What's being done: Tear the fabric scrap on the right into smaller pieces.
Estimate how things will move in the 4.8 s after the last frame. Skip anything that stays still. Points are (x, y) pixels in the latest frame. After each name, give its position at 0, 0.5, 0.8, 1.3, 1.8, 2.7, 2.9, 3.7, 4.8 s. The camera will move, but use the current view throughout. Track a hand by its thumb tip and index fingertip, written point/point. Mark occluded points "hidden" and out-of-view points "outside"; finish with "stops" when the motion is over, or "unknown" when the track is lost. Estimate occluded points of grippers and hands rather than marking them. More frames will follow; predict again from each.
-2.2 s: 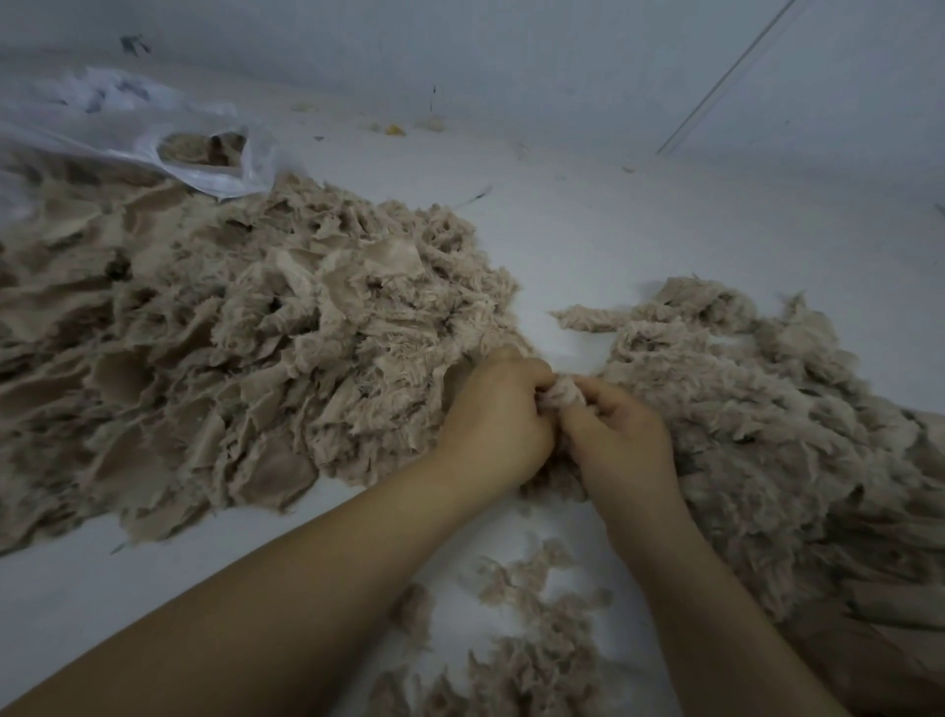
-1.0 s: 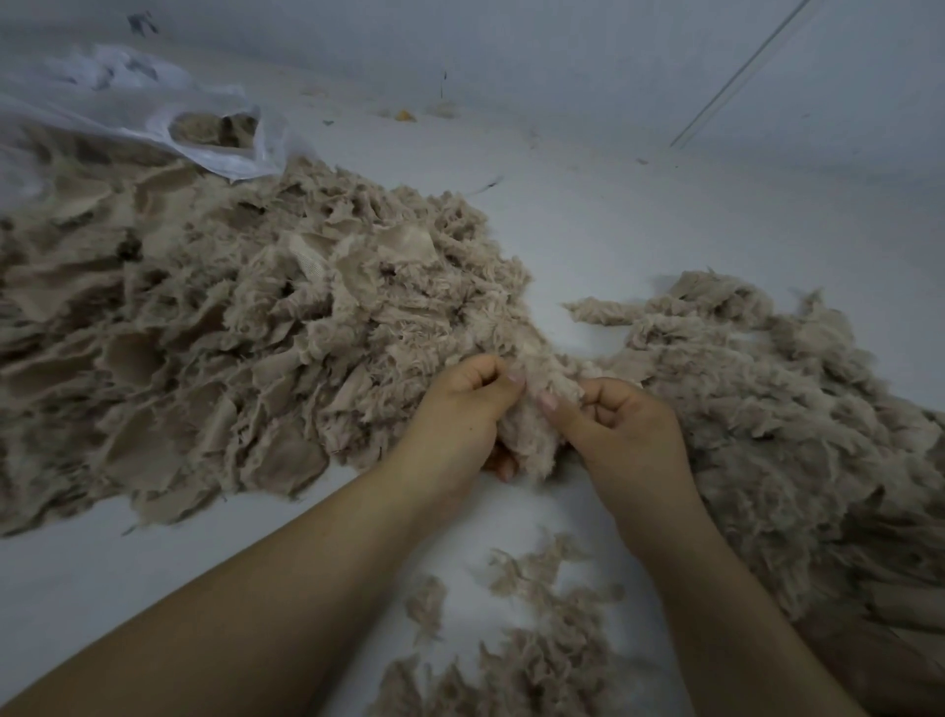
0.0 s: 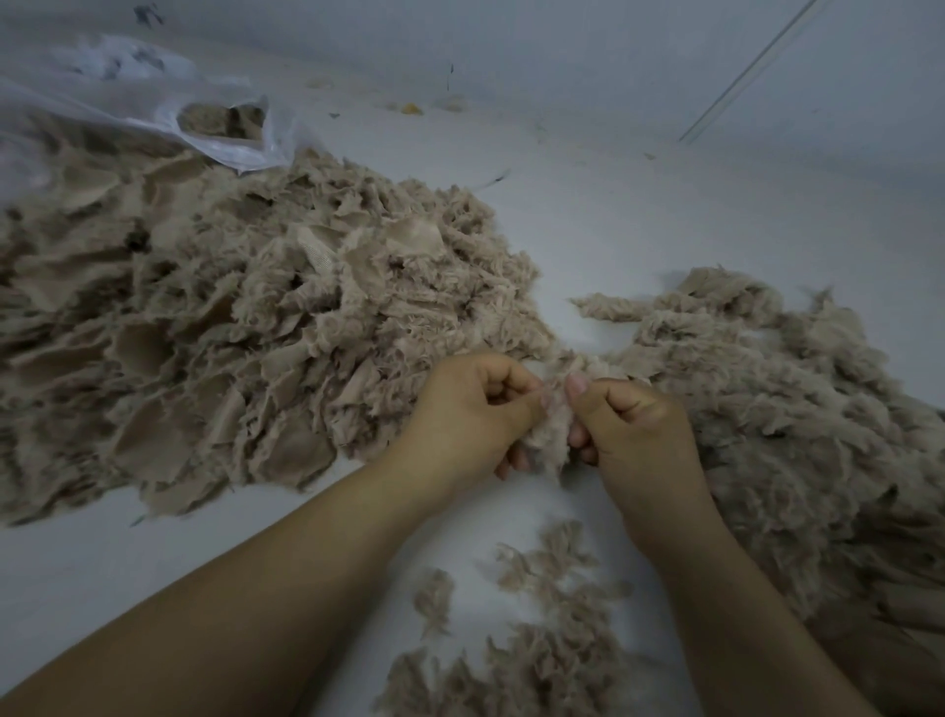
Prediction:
frayed beige fabric scrap: (552, 417) (530, 393) (531, 400) (533, 382) (552, 395) (552, 414) (556, 404) (554, 410) (556, 399)
left hand: (546, 390)/(540, 405) (504, 352)/(502, 379) (505, 362)/(507, 385) (490, 350)/(502, 372) (523, 364)/(533, 398) (548, 411)/(532, 387) (557, 400)/(525, 392) (549, 374)/(519, 398) (579, 434)/(516, 465)
right hand: (573, 374)/(562, 428) (568, 376)/(569, 423) (557, 382)/(570, 435) (555, 390)/(553, 426) (543, 414)/(557, 440) (571, 384)/(596, 440) (567, 382)/(597, 437) (546, 403)/(568, 456) (562, 385)/(591, 440)

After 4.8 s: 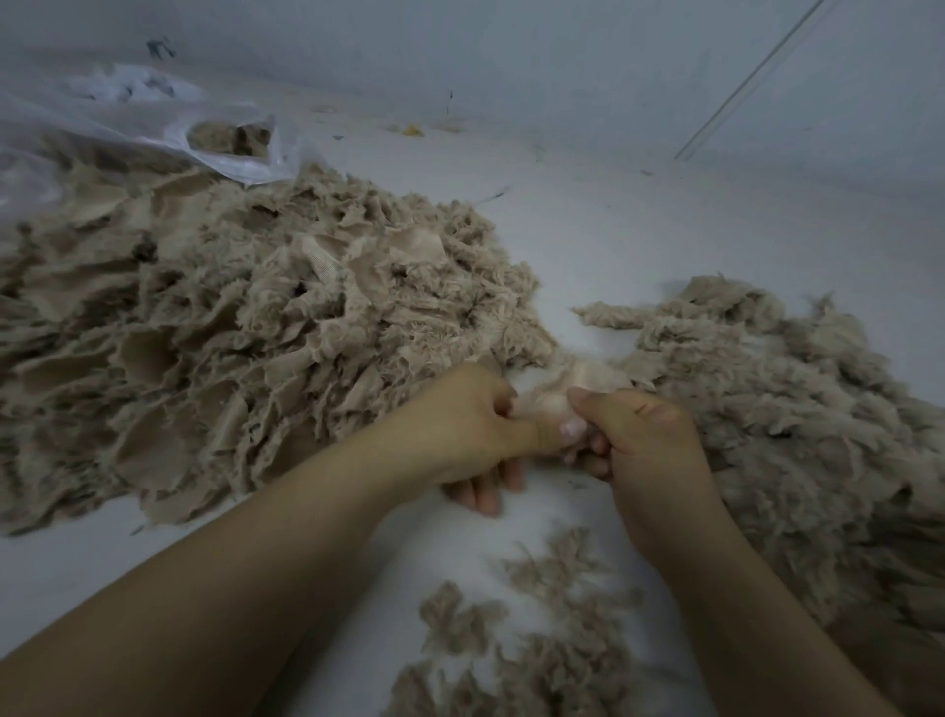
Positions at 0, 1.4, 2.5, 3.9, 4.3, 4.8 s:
frayed beige fabric scrap: (561, 402) (524, 439) (425, 388) (425, 388) (425, 388) hidden
beige fabric scrap: hidden hidden (589, 393) (587, 382) (550, 415) (473, 400)
left hand: (585, 435)/(522, 471) (541, 406)/(519, 402) (561, 401)/(569, 414) (555, 530)/(546, 539) (567, 406)/(551, 351) (434, 388)/(440, 381)
right hand: (567, 390)/(597, 443) (586, 378)/(576, 416) (574, 410)/(548, 392) (605, 379)/(586, 372) (575, 379)/(553, 381) (593, 394)/(596, 370)

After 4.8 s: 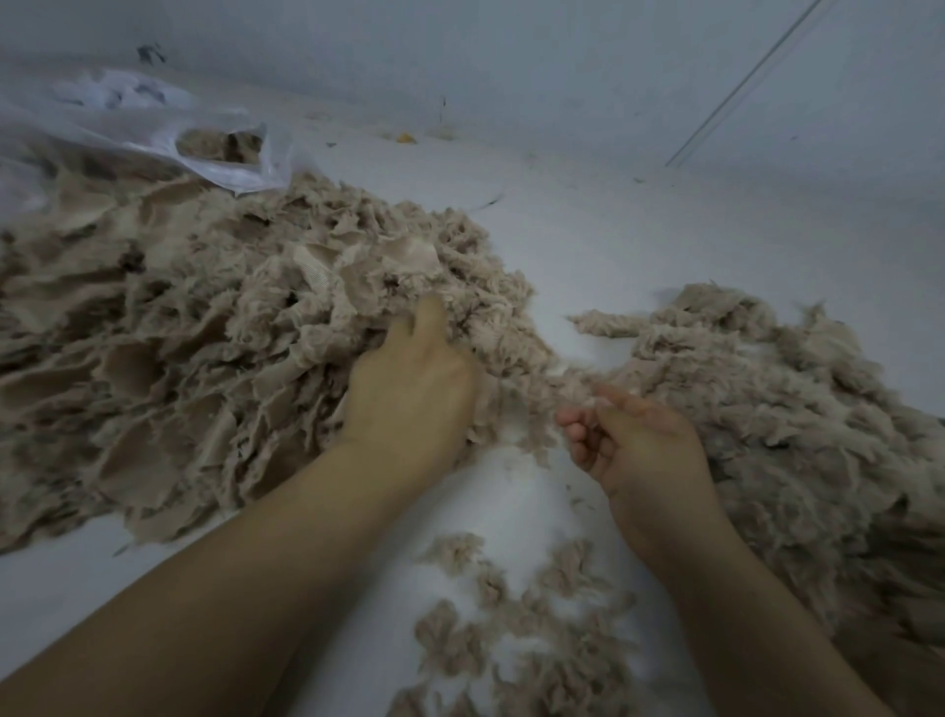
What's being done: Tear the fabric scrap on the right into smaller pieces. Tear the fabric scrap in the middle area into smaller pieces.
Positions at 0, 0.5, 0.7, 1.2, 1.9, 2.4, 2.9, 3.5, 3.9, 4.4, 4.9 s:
beige fabric scrap: (469, 414) (392, 399) stops
beige fabric scrap: hidden hidden (572, 418) (548, 411) (558, 407) (576, 396) (573, 389) (494, 370) (450, 360) stops
left hand: (429, 400)/(435, 392) (530, 427)/(549, 431) (543, 398)/(547, 409) (518, 367)/(519, 410) (526, 366)/(511, 411) (539, 382)/(530, 433) (584, 428)/(521, 443) (447, 402)/(471, 398) (533, 430)/(566, 379) (549, 423)/(556, 388) (564, 435)/(578, 439)
right hand: (590, 404)/(592, 379) (595, 409)/(603, 381) (576, 416)/(567, 386) (552, 401)/(551, 405) (578, 386)/(566, 408) (577, 386)/(559, 405) (561, 395)/(581, 424) (589, 404)/(605, 371) (599, 413)/(596, 392) (582, 417)/(585, 397) (580, 427)/(574, 408)

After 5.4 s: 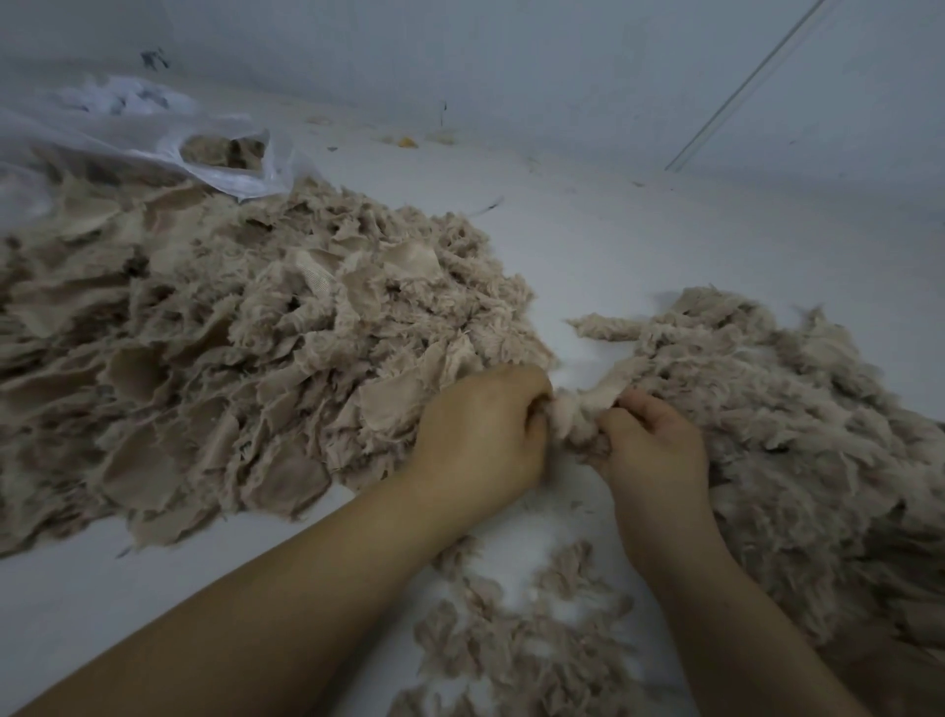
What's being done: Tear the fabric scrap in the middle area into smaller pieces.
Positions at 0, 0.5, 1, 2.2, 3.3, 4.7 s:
beige fabric scrap: (579, 414) (556, 418) (547, 419) (565, 423) hidden hidden
beige fabric scrap: hidden hidden hidden hidden (583, 408) (583, 430)
left hand: (531, 405)/(537, 411) (536, 387)/(547, 418) (531, 387)/(533, 414) (548, 385)/(534, 407) (575, 410)/(571, 362) (587, 406)/(564, 402)
right hand: (591, 405)/(592, 393) (565, 399)/(560, 375) (554, 407)/(549, 412) (559, 398)/(548, 429) (617, 386)/(588, 377) (596, 381)/(562, 401)

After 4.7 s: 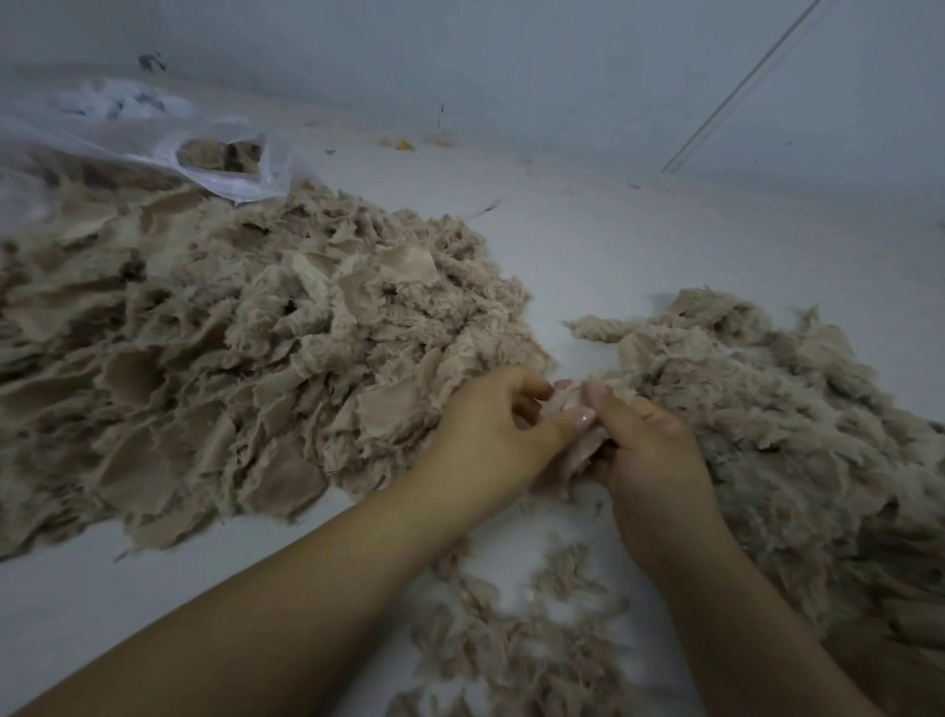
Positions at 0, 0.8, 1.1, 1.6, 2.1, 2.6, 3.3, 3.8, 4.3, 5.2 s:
beige fabric scrap: (579, 432) (572, 440) (577, 429) (586, 425) (564, 424) (544, 405) (443, 366) stops
rounded beige fabric scrap: hidden hidden hidden hidden hidden hidden (583, 400) (573, 413) (577, 402) (562, 399)
left hand: (583, 408)/(560, 404) (578, 437)/(548, 451) (553, 549)/(534, 558) (560, 579)/(539, 585) (542, 407)/(536, 440) (519, 378)/(510, 396) (571, 428)/(598, 413) (562, 409)/(546, 400) (548, 433)/(562, 435) (520, 391)/(527, 406)
right hand: (591, 383)/(558, 403) (574, 392)/(564, 440) (590, 385)/(591, 443) (593, 382)/(599, 445) (596, 371)/(577, 439) (587, 391)/(579, 432) (616, 407)/(600, 396) (604, 403)/(591, 384) (585, 370)/(565, 428) (575, 399)/(570, 430)

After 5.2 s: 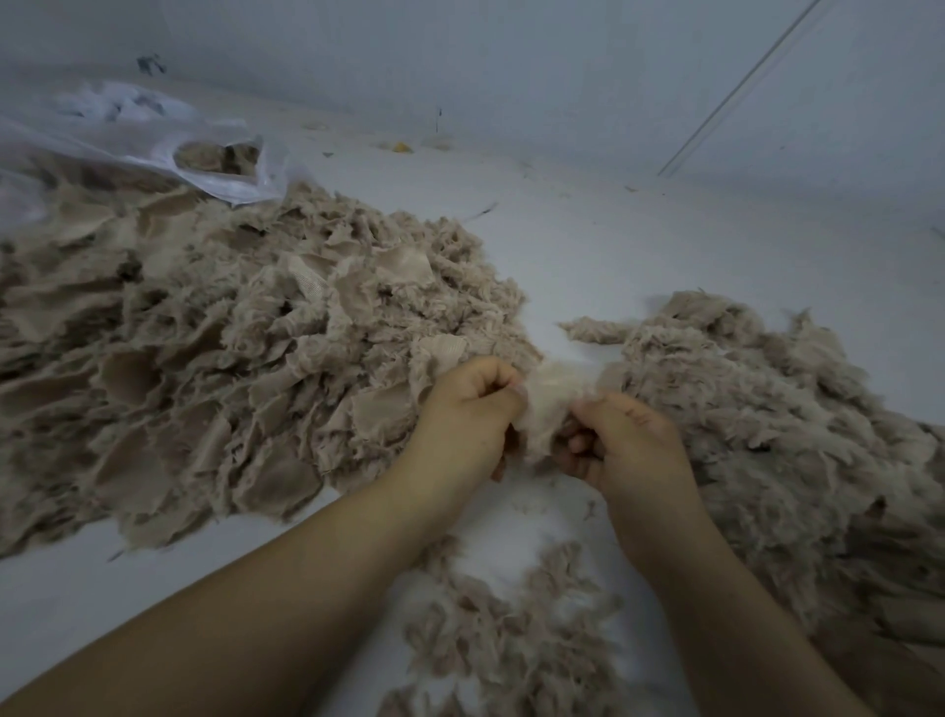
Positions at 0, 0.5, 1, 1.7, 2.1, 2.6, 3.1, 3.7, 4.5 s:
rounded beige fabric scrap: (555, 399) (564, 411) (564, 403) (483, 375) (437, 360) stops
beige fabric scrap: hidden hidden hidden (567, 412) (586, 411) (573, 419) (560, 427) (560, 423) (569, 432)
left hand: (514, 392)/(521, 407) (557, 414)/(538, 429) (591, 489)/(541, 512) (438, 385)/(439, 381) (538, 441)/(559, 432) (552, 420)/(548, 424) (557, 411)/(540, 427) (559, 526)/(528, 526) (513, 524)/(509, 525)
right hand: (569, 399)/(563, 430) (567, 397)/(557, 403) (578, 382)/(556, 396) (598, 406)/(594, 389) (597, 417)/(604, 418) (567, 378)/(546, 423) (553, 407)/(580, 365) (576, 399)/(576, 385) (583, 393)/(581, 391)

